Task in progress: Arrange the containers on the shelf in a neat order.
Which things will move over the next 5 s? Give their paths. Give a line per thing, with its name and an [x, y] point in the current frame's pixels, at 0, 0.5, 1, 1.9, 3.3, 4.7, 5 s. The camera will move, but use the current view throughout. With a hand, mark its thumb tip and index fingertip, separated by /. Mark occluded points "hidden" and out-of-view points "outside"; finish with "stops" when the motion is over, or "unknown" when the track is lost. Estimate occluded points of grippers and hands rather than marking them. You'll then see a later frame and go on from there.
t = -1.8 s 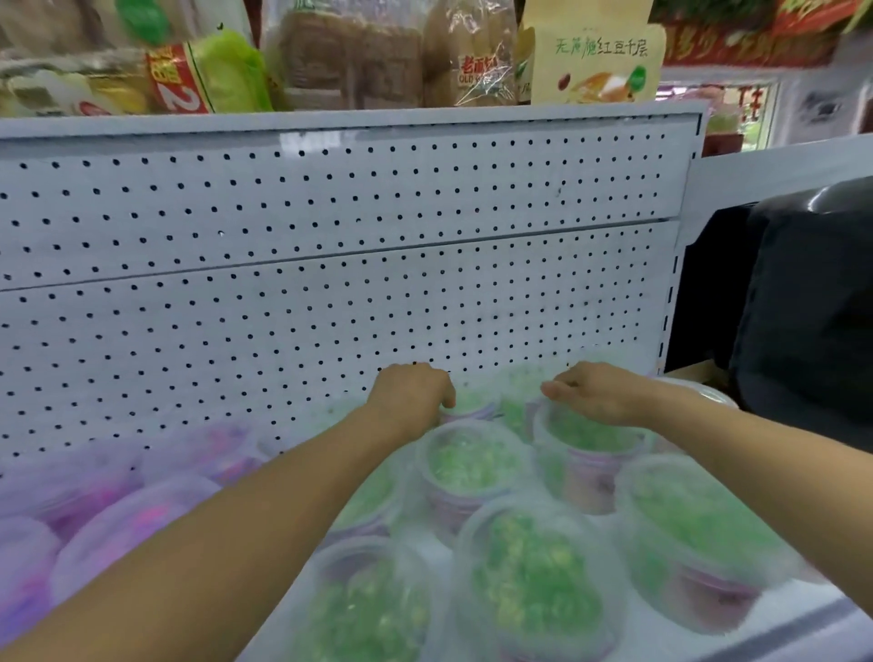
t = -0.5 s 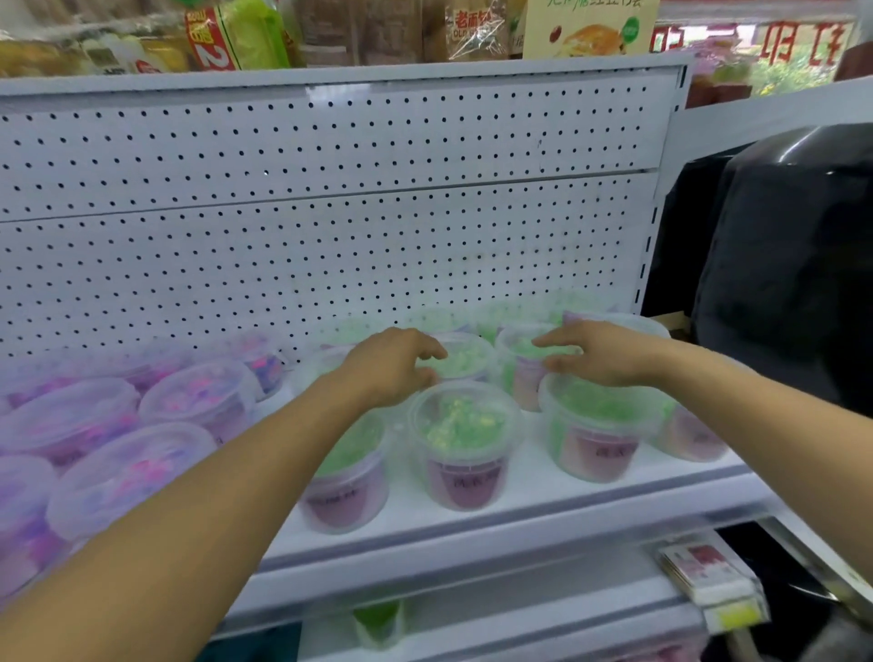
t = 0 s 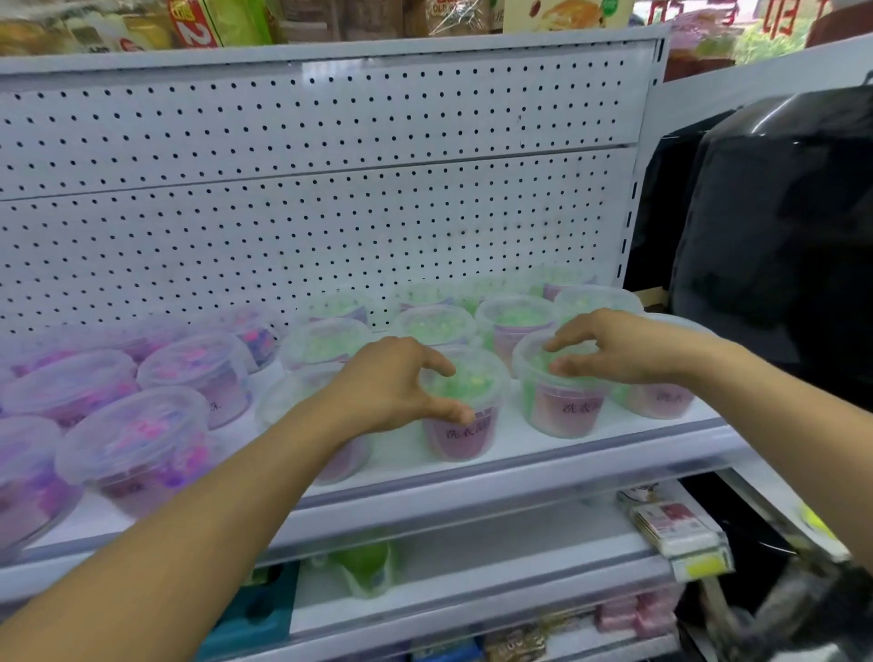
clear tub of green laundry pods: [322, 430] [322, 430] [322, 430] [322, 430] [357, 422] stops
left hand: [476, 420]/[457, 368] [457, 380]/[439, 358] [336, 296]/[320, 288] [312, 348]/[301, 333] [363, 423]/[342, 363] [394, 430]/[388, 362] [221, 396]/[224, 343]
right hand: [548, 367]/[541, 347] [532, 321]/[532, 323] [425, 290]/[428, 295] [424, 328]/[420, 323] [459, 352]/[445, 332] [492, 354]/[487, 331] [346, 349]/[341, 330]

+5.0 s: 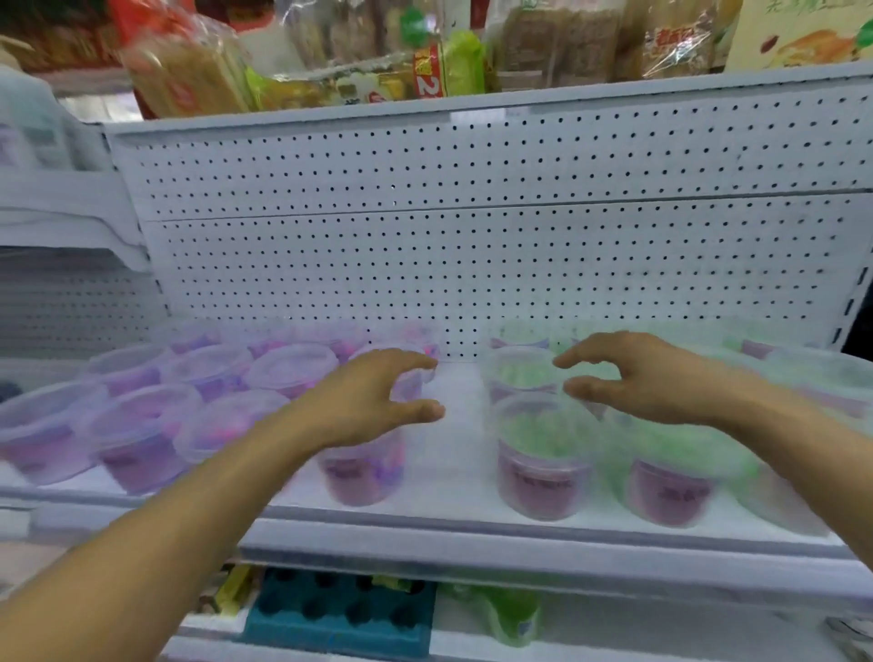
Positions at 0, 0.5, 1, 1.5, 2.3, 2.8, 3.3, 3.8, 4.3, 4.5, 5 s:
clear tub of pink and purple laundry pods: [229, 434] [229, 434] [229, 434] [229, 434] [229, 434] [243, 447] [254, 442] [263, 436] stops
clear tub of pink and purple laundry pods: [387, 378] [387, 378] [387, 378] [387, 378] [366, 373] [341, 371] [341, 371] hidden hidden hidden hidden
left hand: [445, 408]/[441, 358] [300, 344]/[313, 333] [319, 329]/[319, 342] [260, 371]/[280, 346] [278, 377]/[282, 352] [200, 462]/[237, 403] [207, 457]/[244, 401] [188, 380]/[218, 353] [211, 335]/[245, 333] [216, 328]/[255, 331] [236, 337]/[245, 334]
right hand: [562, 383]/[549, 362] [393, 325]/[400, 330] [386, 328]/[408, 343] [374, 360]/[386, 353] [353, 373]/[380, 347] [324, 438]/[353, 385] [316, 432]/[366, 402] [254, 349]/[286, 345] [300, 330]/[310, 336] [303, 333]/[314, 341] [300, 334]/[317, 349]

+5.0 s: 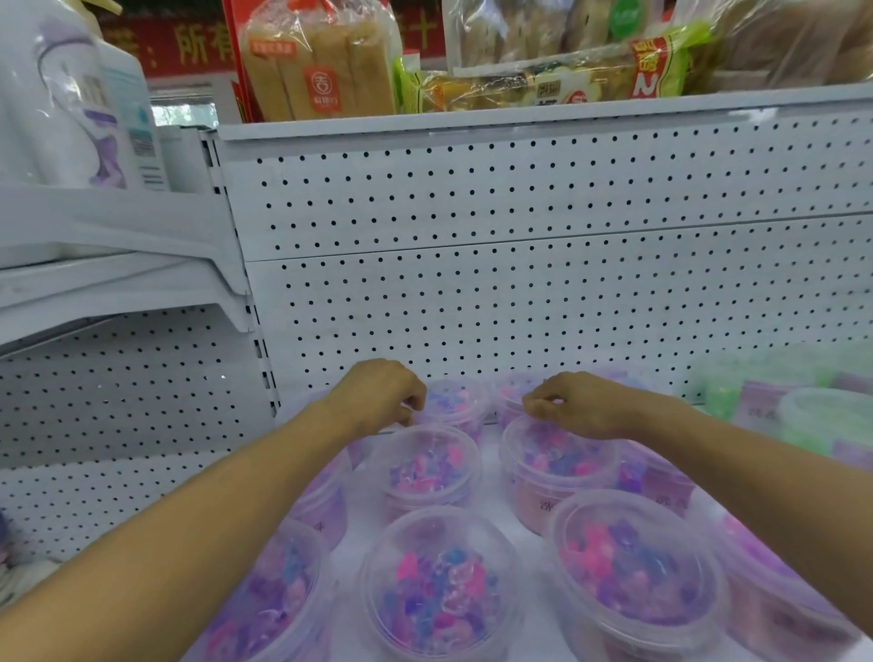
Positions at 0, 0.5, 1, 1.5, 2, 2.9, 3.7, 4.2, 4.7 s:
clear tub of pink and purple laundry pods: [427, 470] [427, 470] [427, 470] [427, 470] [427, 470] [427, 470] [453, 463] [434, 468] [438, 466]
clear tub of pink and purple laundry pods: [319, 502] [319, 502] [319, 502] [319, 502] [319, 502] [319, 502] [319, 502] [296, 491] [337, 496]
left hand: [411, 411]/[418, 405] [416, 417]/[420, 418] [414, 415]/[418, 416] [422, 418]/[423, 417] [309, 400]/[310, 400] [391, 453]/[400, 431] [436, 494]/[423, 469] [279, 466]/[243, 489] [325, 478]/[315, 471]
right hand: [529, 401]/[561, 419] [526, 399]/[559, 417] [523, 407]/[530, 414] [519, 408]/[536, 414] [456, 409]/[456, 414] [521, 403]/[527, 412] [552, 487]/[552, 463] [454, 492]/[465, 516] [477, 488]/[455, 472]

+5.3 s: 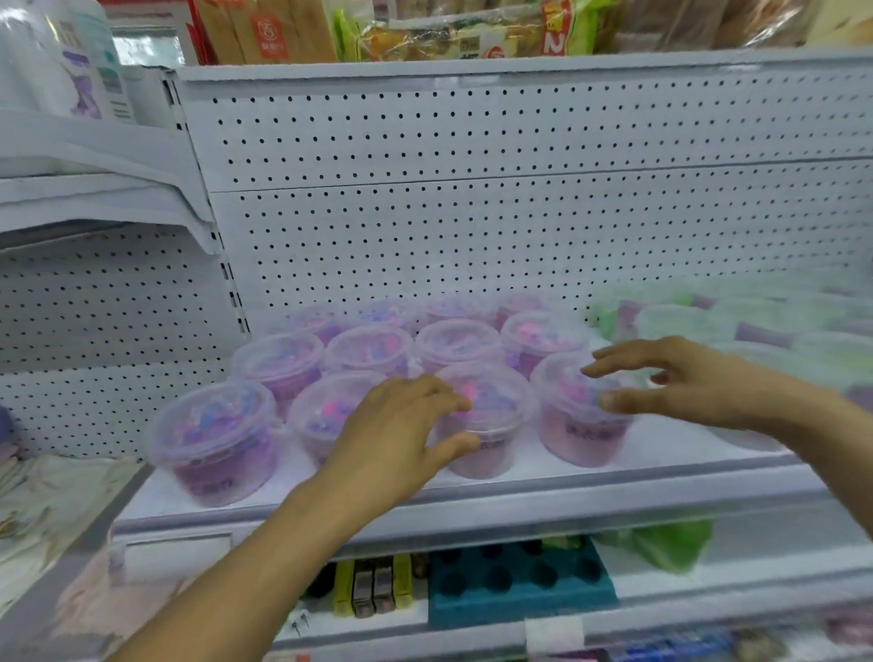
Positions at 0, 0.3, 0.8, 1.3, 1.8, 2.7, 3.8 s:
clear tub of pink and purple laundry pods: [587, 410] [582, 409] [604, 394] [604, 394] [604, 394] [604, 394] [570, 404]
clear tub of pink and purple laundry pods: [482, 416] [485, 420] [478, 423] [458, 420] [458, 420] [458, 421] [513, 434]
clear tub of pink and purple laundry pods: [331, 416] [331, 416] [374, 433] [361, 431] [351, 431] [359, 425] [359, 425]
clear tub of pink and purple laundry pods: [216, 440] [216, 440] [216, 440] [216, 440] [242, 441] [244, 444] [268, 463]
left hand: [481, 435]/[476, 394] [488, 431]/[476, 397] [374, 457]/[380, 399] [269, 385]/[269, 345] [206, 462]/[216, 424] [245, 456]/[252, 416] [487, 465]/[469, 405]
right hand: [598, 409]/[581, 379] [594, 423]/[578, 392] [482, 430]/[467, 394] [442, 402]/[444, 386] [328, 446]/[336, 404] [467, 438]/[477, 387] [630, 412]/[606, 387]

